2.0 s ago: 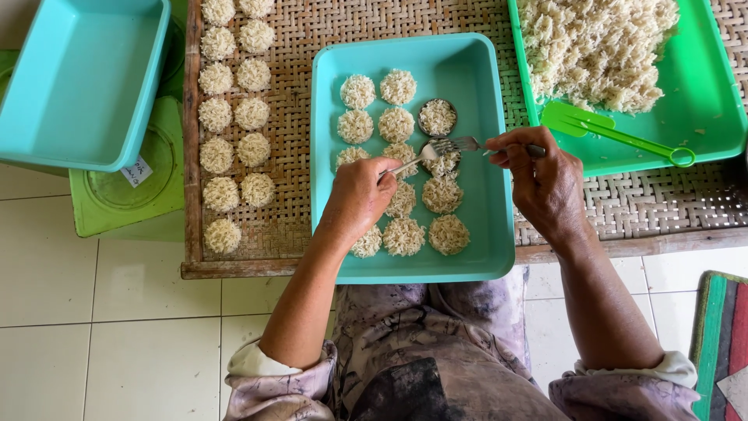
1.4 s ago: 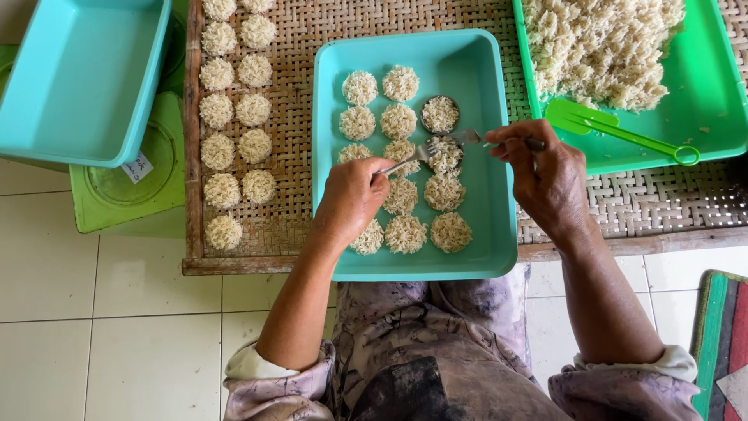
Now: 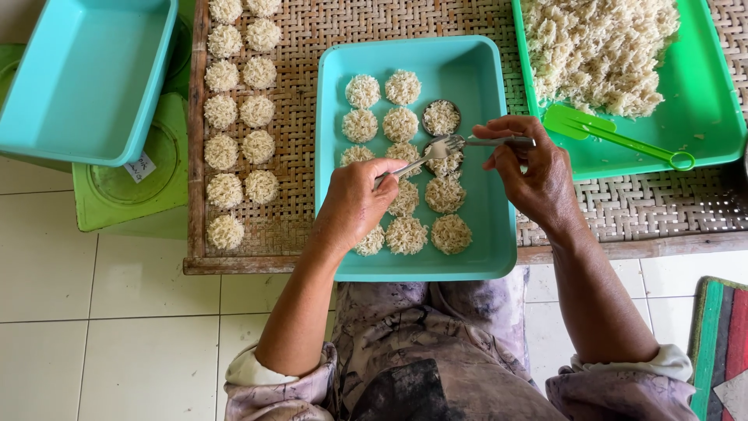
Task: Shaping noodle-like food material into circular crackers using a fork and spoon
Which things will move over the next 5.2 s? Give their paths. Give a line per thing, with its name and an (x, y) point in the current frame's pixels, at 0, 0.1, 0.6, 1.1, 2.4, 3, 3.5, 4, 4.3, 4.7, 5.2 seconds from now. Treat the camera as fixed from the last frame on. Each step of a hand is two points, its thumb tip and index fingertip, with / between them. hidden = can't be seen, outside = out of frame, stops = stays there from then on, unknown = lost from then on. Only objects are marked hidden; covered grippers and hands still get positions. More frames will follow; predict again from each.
metal fork: (410, 166) (415, 169) (424, 170) (399, 163) (404, 162) (397, 163) (407, 168) (402, 172) (393, 185) (397, 190) (401, 209)
metal fork: (485, 141) (483, 142) (476, 142) (478, 143) (484, 142) (491, 147) (510, 147) (513, 161) (517, 168) (509, 171) (505, 181)
left hand: (389, 181)/(405, 166) (393, 184)/(410, 169) (397, 184)/(417, 167) (376, 174)/(389, 156) (377, 172)/(394, 156) (372, 174)/(385, 159) (385, 180)/(401, 167) (386, 186)/(396, 169) (374, 203)/(383, 184) (376, 211)/(385, 190) (378, 230)/(388, 207)
right hand: (503, 150)/(491, 130) (502, 149)/(487, 129) (500, 153)/(476, 124) (506, 155)/(484, 118) (511, 153)/(489, 112) (516, 143)/(498, 129) (532, 145)/(516, 134) (535, 149)/(530, 146) (540, 159)/(533, 156) (534, 169)/(527, 163) (530, 174)/(527, 168)

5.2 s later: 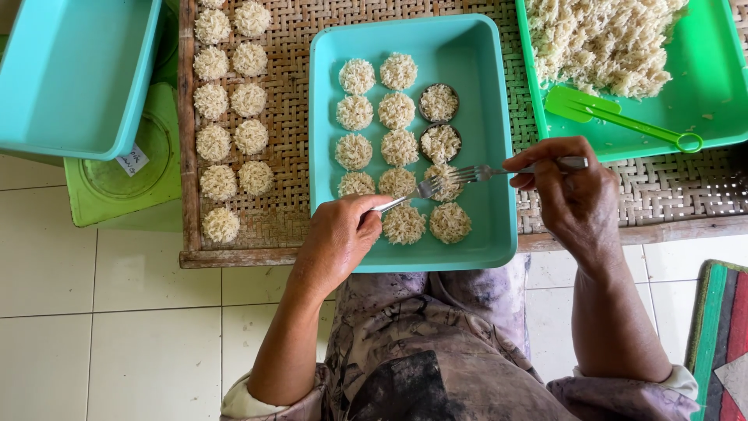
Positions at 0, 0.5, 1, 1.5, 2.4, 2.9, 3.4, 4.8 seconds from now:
metal fork: (401, 200) (400, 204) (399, 200) (395, 200) (388, 186) (392, 186) (393, 212) (395, 212)
metal fork: (512, 170) (516, 170) (511, 170) (496, 175) (502, 164) (485, 164) (496, 190) (492, 182)
left hand: (377, 222)/(387, 198) (379, 227)/(390, 205) (378, 223)/(388, 202) (376, 222)/(384, 200) (372, 206)/(375, 184) (372, 203)/(384, 185) (369, 238)/(376, 215) (373, 239)/(382, 213)
right hand: (539, 162)/(536, 155) (545, 165)/(542, 156) (539, 169)/(539, 158) (523, 169)/(519, 166) (517, 169)/(520, 161) (507, 161)/(497, 167) (521, 195)/(522, 188) (513, 182)/(504, 177)

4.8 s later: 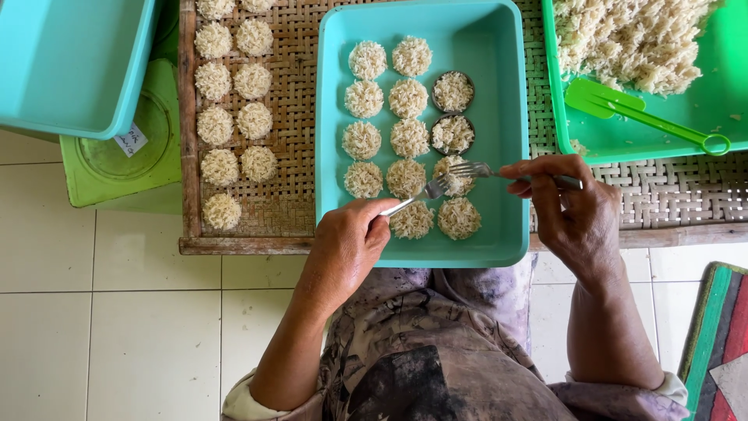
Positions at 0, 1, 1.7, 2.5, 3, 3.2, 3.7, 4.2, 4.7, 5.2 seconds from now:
metal fork: (409, 201) (413, 202) (413, 200) (393, 168) (406, 161) (406, 157) (410, 149) (408, 154) (421, 159) (419, 160)
metal fork: (514, 174) (512, 184) (504, 189) (491, 140) (511, 134) (501, 129) (500, 134) (521, 133) (530, 140) (530, 135)
left hand: (385, 229)/(394, 202) (387, 233)/(399, 206) (388, 227)/(398, 202) (369, 187)/(379, 168) (385, 182)/(396, 165) (384, 177)/(394, 161) (390, 169)/(399, 154) (393, 175)/(403, 161) (400, 179)/(413, 163) (398, 178)/(411, 163)
right hand: (538, 176)/(529, 169) (529, 186)/(529, 180) (524, 194)/(519, 186) (509, 139)/(495, 140) (530, 130)/(516, 131) (522, 128)/(508, 129) (522, 130)/(509, 134) (544, 129)/(527, 133) (557, 133)/(537, 141) (558, 131)/(539, 136)

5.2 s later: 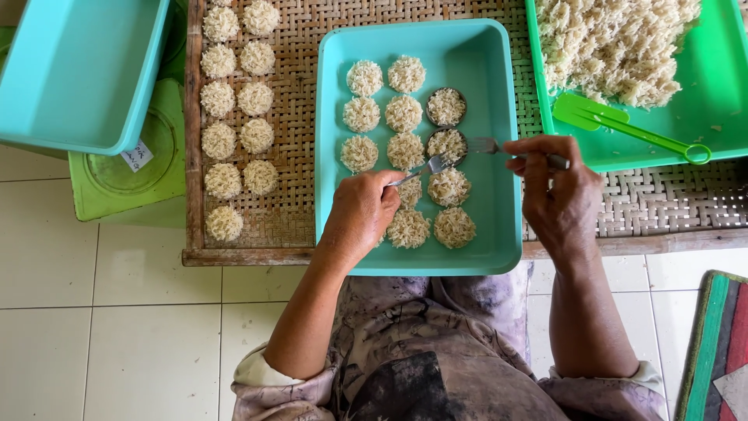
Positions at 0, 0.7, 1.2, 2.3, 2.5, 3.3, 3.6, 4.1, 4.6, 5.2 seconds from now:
metal fork: (413, 175) (411, 175) (403, 173) (397, 167) (401, 168) (404, 161) (402, 159) (397, 158) (405, 164) (409, 160)
metal fork: (514, 151) (511, 161) (501, 156) (513, 141) (497, 133) (484, 142) (491, 143) (494, 145) (503, 135) (506, 138)
left hand: (393, 192)/(405, 179) (389, 192)/(404, 178) (382, 187)/(395, 175) (377, 183)/(388, 167) (378, 182)/(388, 168) (388, 176)/(397, 162) (383, 176)/(390, 161) (377, 175)/(385, 159) (387, 178)/(397, 165) (390, 175)/(399, 164)
right hand: (540, 147)/(523, 151) (534, 154)/(521, 157) (532, 149)/(517, 153) (537, 138)/(520, 139) (516, 131)/(505, 130) (507, 142)/(495, 143) (519, 140)/(505, 142) (521, 140)/(507, 142) (534, 128)/(516, 131) (534, 132)/(518, 137)

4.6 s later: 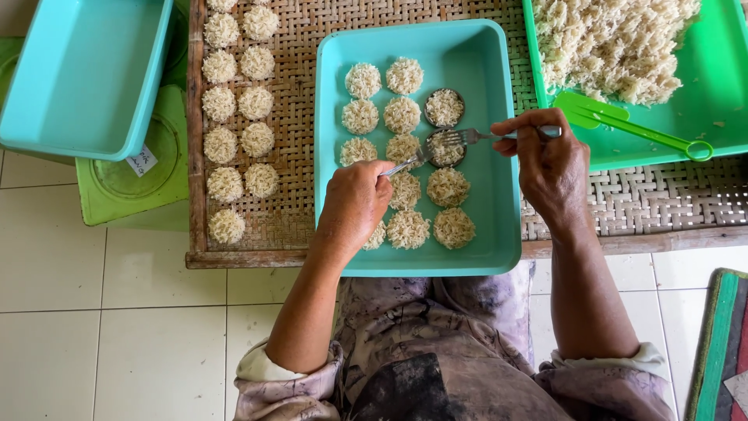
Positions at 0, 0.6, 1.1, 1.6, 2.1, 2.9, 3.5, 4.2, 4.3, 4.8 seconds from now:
metal fork: (402, 166) (406, 162) (413, 155) (424, 151) (423, 156) (414, 151) (381, 125) (414, 170) stops
metal fork: (498, 136) (500, 138) (597, 138) (702, 102) (687, 81) (713, 72) (537, 105) (498, 144) (501, 143) (522, 139)
left hand: (384, 180)/(394, 168) (387, 177)/(396, 166) (395, 183)/(399, 158) (401, 175)/(407, 153) (397, 172)/(409, 158) (393, 175)/(396, 152) (360, 147)/(370, 129) (388, 191)/(412, 170) (389, 190)/(412, 170) (394, 189)/(400, 163)
right hand: (528, 128)/(511, 131) (528, 132)/(513, 137) (660, 148)/(629, 132) outside (732, 78)/(713, 80) outside (605, 88)/(585, 95) (535, 118)/(520, 130) (541, 116)/(522, 127) (564, 125)/(557, 122)

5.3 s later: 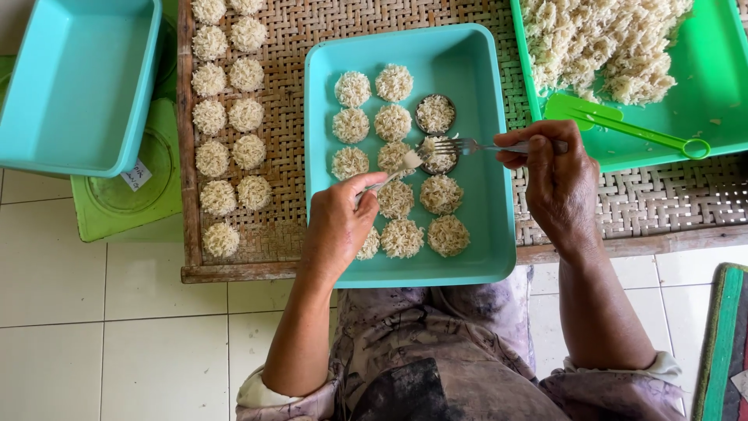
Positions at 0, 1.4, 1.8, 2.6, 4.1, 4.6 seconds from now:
metal fork: (389, 178) (387, 188) (388, 189) (381, 191) (388, 172) (387, 172)
metal fork: (498, 147) (491, 161) (486, 162) (491, 165) (489, 146) (501, 144)
left hand: (368, 196)/(382, 175) (368, 209)/(386, 190) (374, 212)/(381, 188) (365, 214)/(374, 189) (371, 192)/(383, 172) (372, 192)/(386, 171)
right hand: (541, 131)/(524, 138) (524, 148)/(510, 155) (518, 153)/(514, 154) (523, 155)/(520, 157) (522, 139)/(511, 144) (537, 137)/(523, 140)

